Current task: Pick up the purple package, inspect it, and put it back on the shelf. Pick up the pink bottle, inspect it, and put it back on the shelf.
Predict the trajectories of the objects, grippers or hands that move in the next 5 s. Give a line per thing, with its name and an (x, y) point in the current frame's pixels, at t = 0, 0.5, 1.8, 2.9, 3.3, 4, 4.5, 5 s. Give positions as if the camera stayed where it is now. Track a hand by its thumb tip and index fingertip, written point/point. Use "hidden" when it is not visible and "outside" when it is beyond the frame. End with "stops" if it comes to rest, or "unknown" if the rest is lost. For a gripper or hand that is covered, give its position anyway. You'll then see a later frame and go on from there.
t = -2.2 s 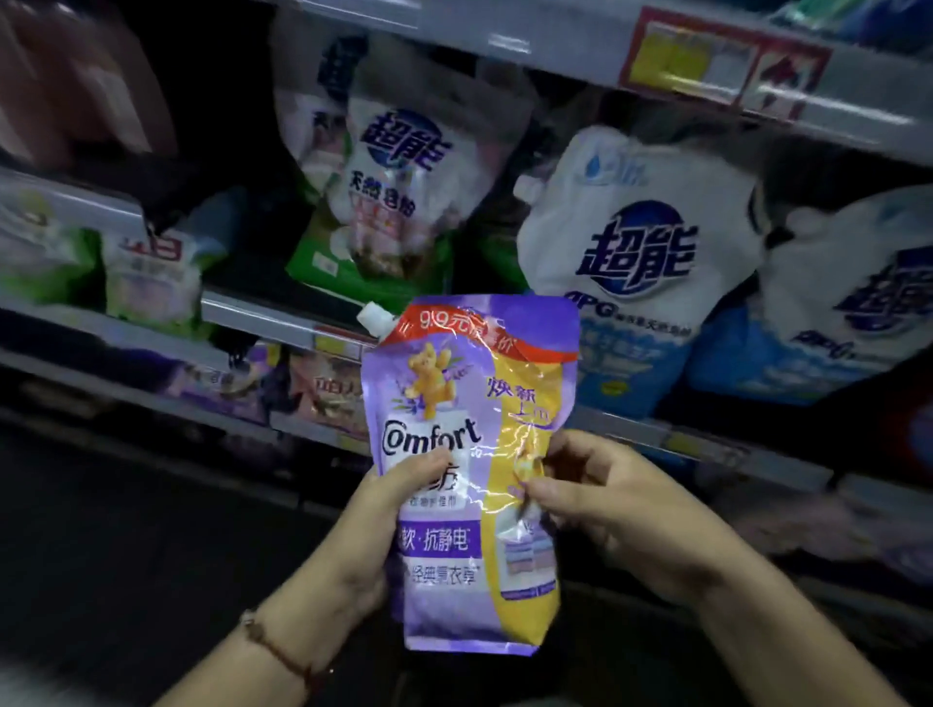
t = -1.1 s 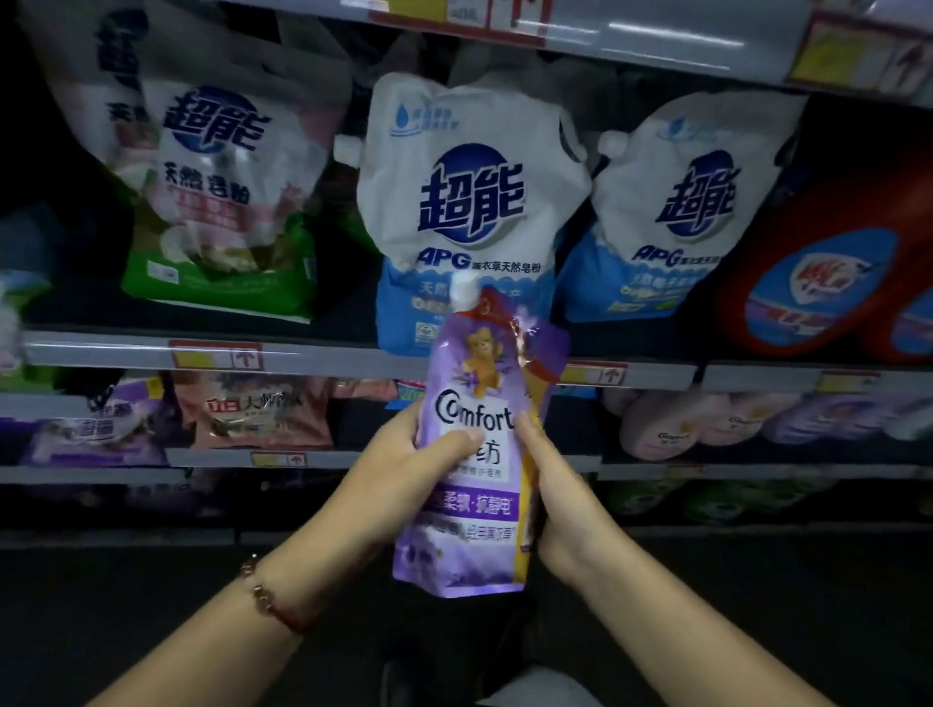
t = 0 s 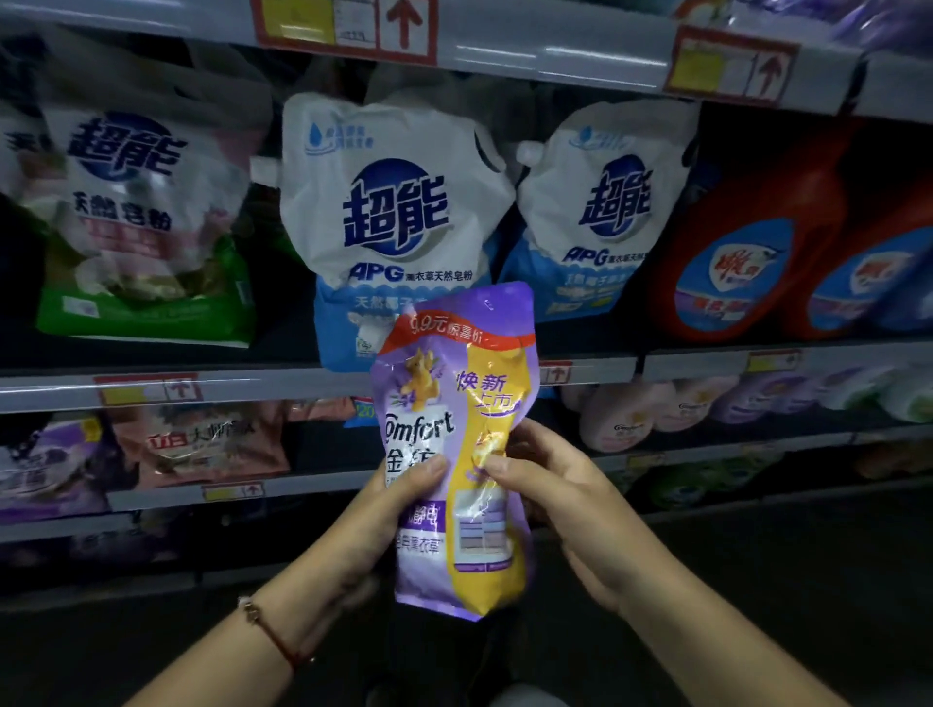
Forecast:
purple Comfort softener pouch: (456, 452) (544, 489) outside outside outside hidden hidden hidden
left hand: (467, 480)/(471, 456) (519, 511)/(521, 501) outside outside (783, 33)/outside outside outside unknown
right hand: (486, 467)/(473, 428) (562, 478)/(567, 507) outside outside (878, 15)/outside outside outside outside

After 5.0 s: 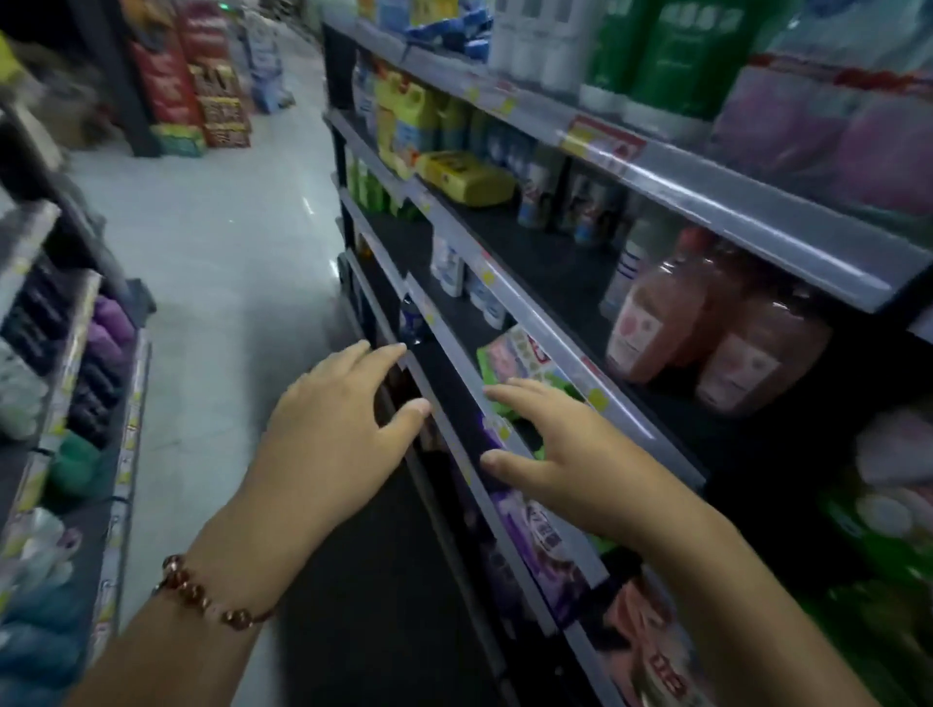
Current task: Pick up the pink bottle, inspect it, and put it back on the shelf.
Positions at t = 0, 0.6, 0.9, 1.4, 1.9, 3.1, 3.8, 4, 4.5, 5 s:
pink bottle with pink cap: hidden (361, 83) (361, 83) (361, 83) (361, 83) (350, 83) (302, 111) (295, 124) (249, 135) (211, 159)
left hand: (427, 395)/(407, 331) (257, 216)/(253, 190) (265, 183)/(261, 162) (262, 125)/(256, 111) (261, 88)/(260, 75) (322, 78)/(333, 65) (300, 81)/(301, 89) (301, 98)/(298, 108) (215, 102)/(235, 89) (183, 118)/(204, 110)
right hand: (478, 448)/(477, 370) (285, 244)/(298, 213) (286, 194)/(296, 172) (270, 134)/(274, 119) (277, 92)/(286, 83) (331, 62)/(342, 56) (286, 76)/(294, 82) (274, 86)/(290, 89) (241, 119)/(250, 117) (195, 139)/(215, 146)

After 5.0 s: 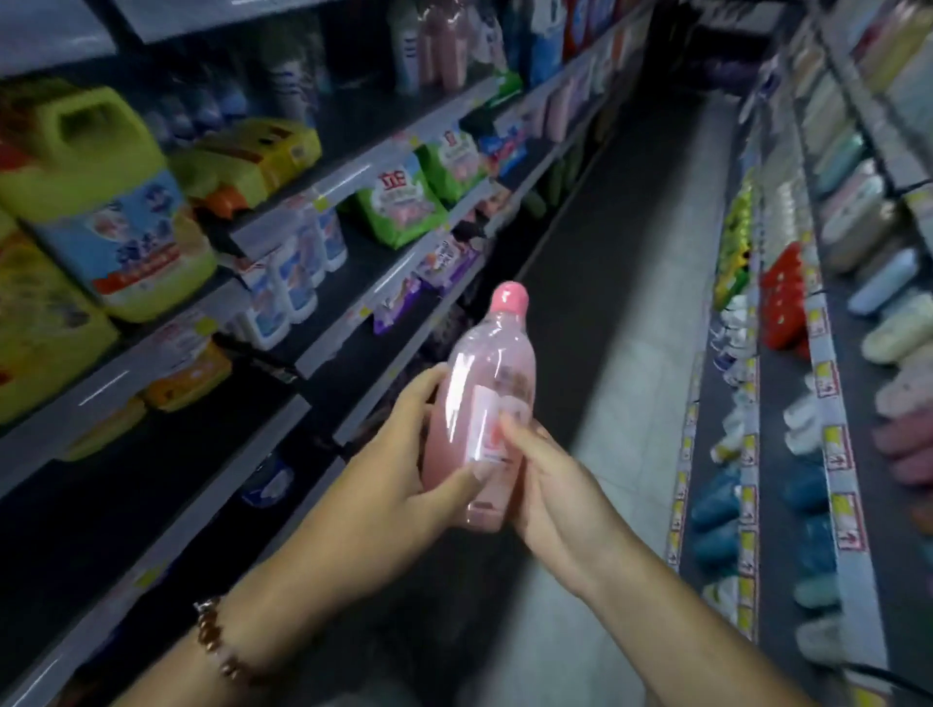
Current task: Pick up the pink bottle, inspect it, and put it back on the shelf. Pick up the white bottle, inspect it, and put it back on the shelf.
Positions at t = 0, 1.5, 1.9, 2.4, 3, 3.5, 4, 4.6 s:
pink bottle with pink cap: (483, 415) (456, 67) (485, 45) (465, 38) (462, 40) (462, 40) hidden hidden
left hand: (494, 459)/(463, 360) (489, 59)/(460, 42) (514, 51)/(494, 21) (500, 51)/(477, 24) (505, 75)/(481, 63) (512, 93)/(480, 77) (495, 189)/(455, 204) (185, 335)/(94, 371)
right hand: (499, 415)/(462, 409) (483, 74)/(475, 73) (510, 60)/(505, 48) (486, 49)/(478, 34) (520, 63)/(502, 61) (519, 85)/(484, 65) (497, 173)/(443, 150) (191, 303)/(77, 296)

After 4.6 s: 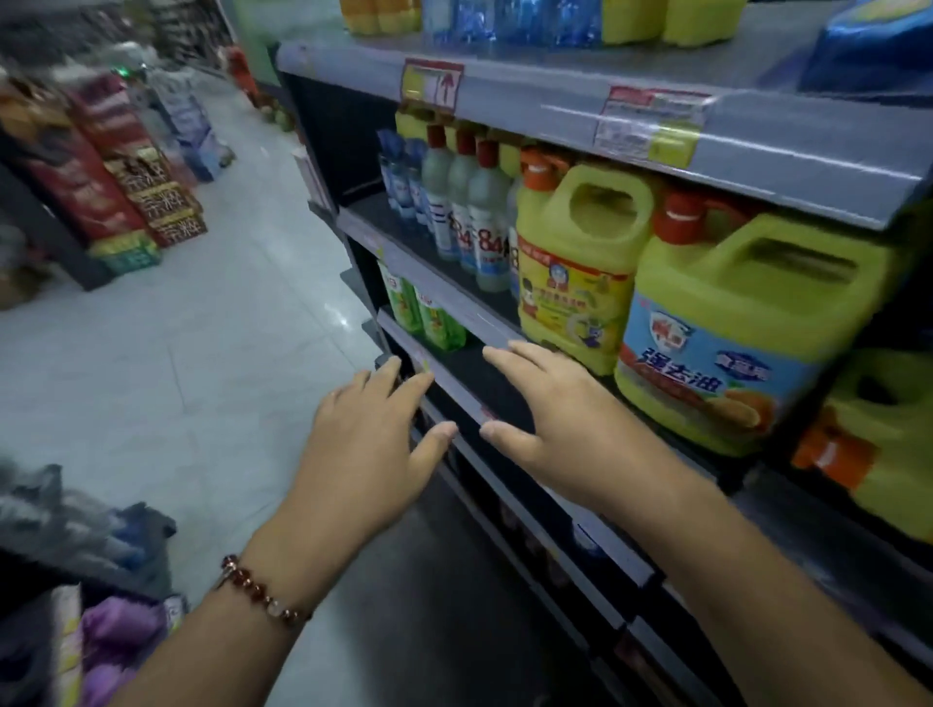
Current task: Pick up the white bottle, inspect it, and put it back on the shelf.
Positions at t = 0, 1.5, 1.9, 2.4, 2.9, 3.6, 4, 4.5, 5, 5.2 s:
white 84 disinfectant bottle with red cap: (442, 197) (442, 197) (432, 193) (346, 246) (357, 318) (677, 675) hidden hidden hidden hidden
left hand: (454, 415)/(431, 358) (421, 198)/(428, 144) (425, 211)/(433, 169) (324, 221)/(311, 190) (353, 284)/(377, 302) outside/(750, 574) unknown
right hand: (477, 415)/(481, 330) (377, 227)/(413, 201) (394, 240)/(404, 244) (322, 276)/(378, 260) (334, 351)/(375, 319) outside/(665, 660) unknown

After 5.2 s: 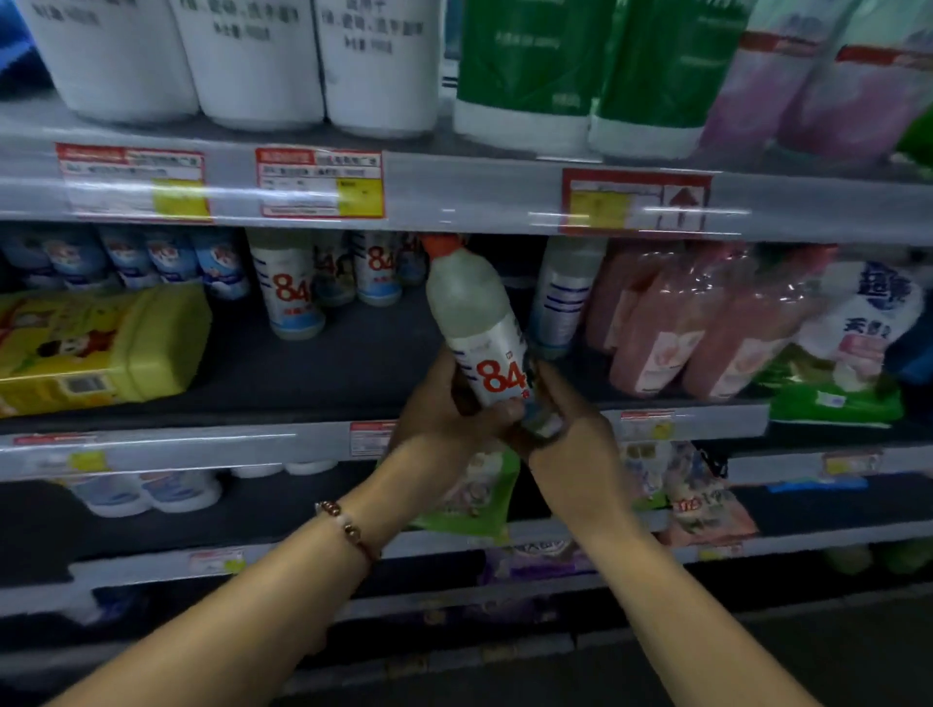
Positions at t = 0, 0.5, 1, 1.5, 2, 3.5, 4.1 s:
white 84 disinfectant bottle with red cap: (484, 335) (540, 323) stops
left hand: (515, 410)/(498, 356) (540, 383)/(517, 325) (473, 470)/(442, 414) outside unknown
right hand: (497, 417)/(511, 359) (525, 392)/(542, 356) (510, 474)/(492, 395) outside outside outside outside

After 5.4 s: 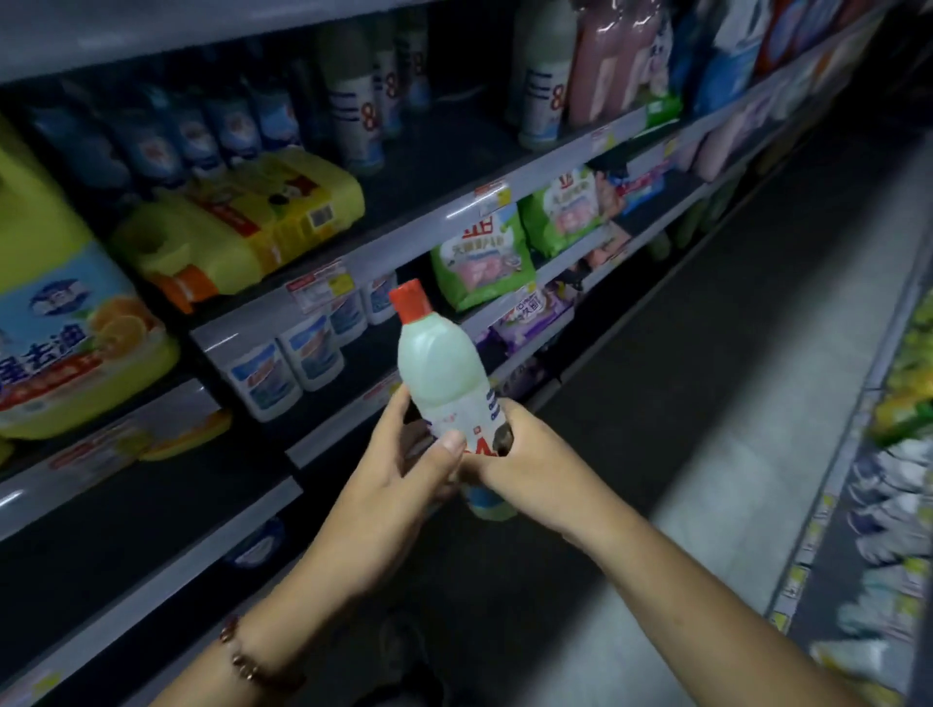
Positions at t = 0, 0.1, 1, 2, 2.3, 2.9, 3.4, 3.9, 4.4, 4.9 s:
white 84 disinfectant bottle with red cap: (453, 401) (437, 361) (505, 130) (516, 86) (513, 91) (513, 91) hidden hidden hidden hidden
left hand: (474, 435)/(445, 366) (474, 389)/(446, 346) (538, 170)/(514, 145) (538, 121)/(515, 78) (542, 129)/(507, 92) (444, 336)/(378, 307) outside outside outside unknown
right hand: (437, 467)/(447, 419) (451, 432)/(454, 387) (525, 199)/(525, 166) (545, 149)/(549, 84) (550, 173)/(543, 116) (464, 314)/(409, 251) outside outside outside unknown

